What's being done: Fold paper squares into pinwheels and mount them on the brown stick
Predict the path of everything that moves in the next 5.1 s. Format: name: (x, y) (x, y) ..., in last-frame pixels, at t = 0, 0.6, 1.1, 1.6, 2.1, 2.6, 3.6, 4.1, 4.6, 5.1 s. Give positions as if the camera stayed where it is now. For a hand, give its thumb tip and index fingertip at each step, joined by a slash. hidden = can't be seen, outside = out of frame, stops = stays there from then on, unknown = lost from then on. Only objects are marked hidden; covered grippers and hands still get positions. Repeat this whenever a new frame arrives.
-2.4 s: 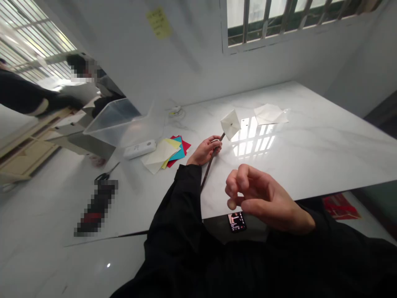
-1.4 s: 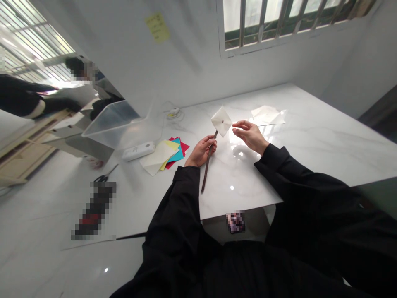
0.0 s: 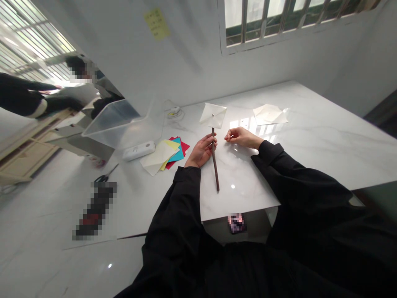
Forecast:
brown stick: (215, 161) (225, 157) (227, 163) (230, 169) (236, 173) (233, 173) (228, 177) (224, 176) (226, 172) (226, 172)
white folded pinwheel paper: (213, 115) (202, 119) (203, 127) (203, 131) (207, 134) (206, 134) (207, 134) (209, 131) (212, 129) (209, 133)
small metal pin: (213, 115) (202, 119) (203, 127) (203, 131) (207, 134) (207, 134) (207, 134) (210, 131) (213, 128) (210, 133)
left hand: (215, 138)/(215, 135) (213, 138)/(212, 135) (200, 132)/(198, 128) (200, 131)/(200, 127) (203, 130)/(206, 127) (201, 129)/(205, 127) (204, 132)/(206, 129) (210, 137)/(206, 134) (202, 132)/(203, 134) (210, 133)/(208, 132)
right hand: (228, 143)/(229, 140) (219, 152)/(219, 157) (222, 159)/(221, 163) (224, 166)/(224, 169) (217, 138)/(218, 142) (217, 140)/(219, 139) (217, 141)/(219, 140) (219, 138)/(222, 138) (221, 133)/(225, 134) (218, 136)/(221, 137)

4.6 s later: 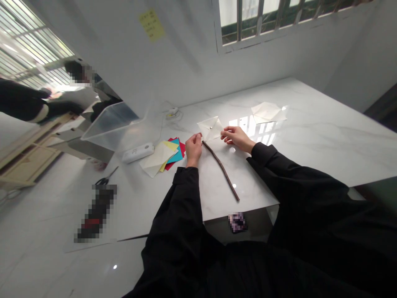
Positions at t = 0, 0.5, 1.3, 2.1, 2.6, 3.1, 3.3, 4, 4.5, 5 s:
white folded pinwheel paper: (210, 128) (207, 133) (210, 136) (214, 139) (214, 139) (214, 140) (214, 139) (210, 137) stops
small metal pin: (211, 127) (208, 133) (212, 136) (215, 138) (215, 138) (215, 138) (215, 139) (233, 130) (242, 126) hidden
left hand: (200, 132)/(201, 134) (208, 133)/(206, 132) (212, 136)/(209, 133) (218, 138)/(213, 134) (218, 138)/(214, 134) (218, 138)/(215, 135) (218, 138)/(215, 136) (208, 135)/(205, 133) (210, 135)/(202, 127) (214, 135)/(205, 128)
right hand: (219, 133)/(223, 134) (217, 136)/(219, 137) (215, 136)/(216, 132) (216, 138)/(216, 138) (215, 139)/(216, 138) (215, 140)/(216, 139) (216, 141)/(216, 140) (235, 130)/(232, 131) (244, 125)/(241, 127) (219, 139)/(219, 132)

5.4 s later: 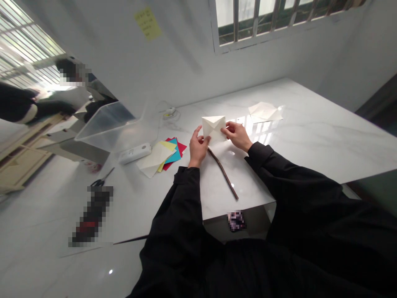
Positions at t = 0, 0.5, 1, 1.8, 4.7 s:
white folded pinwheel paper: (213, 129) (213, 134) (204, 135) (209, 135) (265, 111)
left hand: (213, 135)/(203, 127) (207, 131)/(206, 139) (192, 133)/(194, 140) unknown
right hand: (219, 129)/(221, 129) (224, 133)/(221, 120) (219, 135)/(217, 132) (219, 130)/(220, 125) unknown

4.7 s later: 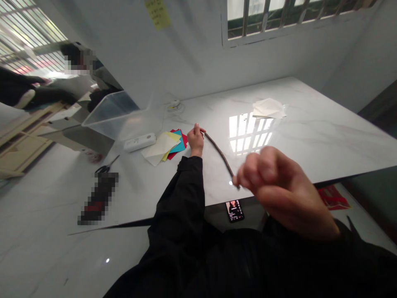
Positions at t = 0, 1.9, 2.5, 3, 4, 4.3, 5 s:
white paper square: (159, 148) (153, 150) (163, 145) (162, 144) (214, 125) (221, 129) (223, 122)
left hand: (197, 119)/(203, 132) (183, 146)/(173, 133) (161, 147)/(159, 143) (169, 148)/(164, 150) (199, 117)/(200, 125) (206, 119)/(205, 128) (204, 119)/(208, 117)

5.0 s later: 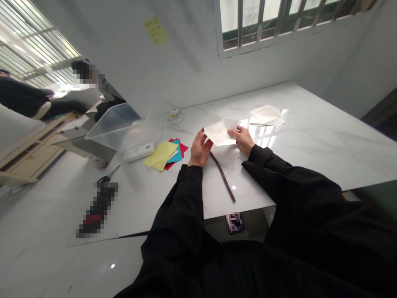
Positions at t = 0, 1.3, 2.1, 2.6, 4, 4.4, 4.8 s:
white paper square: (220, 132) (214, 137) (218, 139) (218, 139) (220, 140) (220, 140) (222, 143)
left hand: (201, 130)/(206, 127) (213, 138)/(210, 136) (216, 138)/(215, 138) (217, 139)/(216, 139) (219, 139)/(217, 140) stops

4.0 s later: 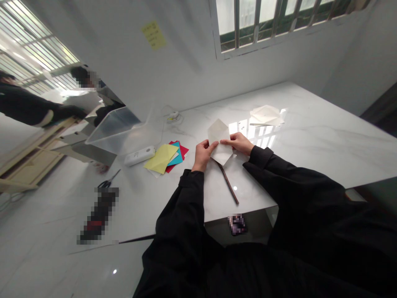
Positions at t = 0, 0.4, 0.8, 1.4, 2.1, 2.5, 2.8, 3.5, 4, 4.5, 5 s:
left hand: (219, 141)/(217, 141) (220, 141)/(218, 141) (220, 141)/(219, 142) (220, 142)/(218, 144) (220, 142)/(219, 144) (221, 142)/(219, 143) (220, 142)/(219, 143) (215, 137)/(215, 141) (209, 135)/(207, 139) (212, 137)/(209, 143) (215, 139)/(212, 143)

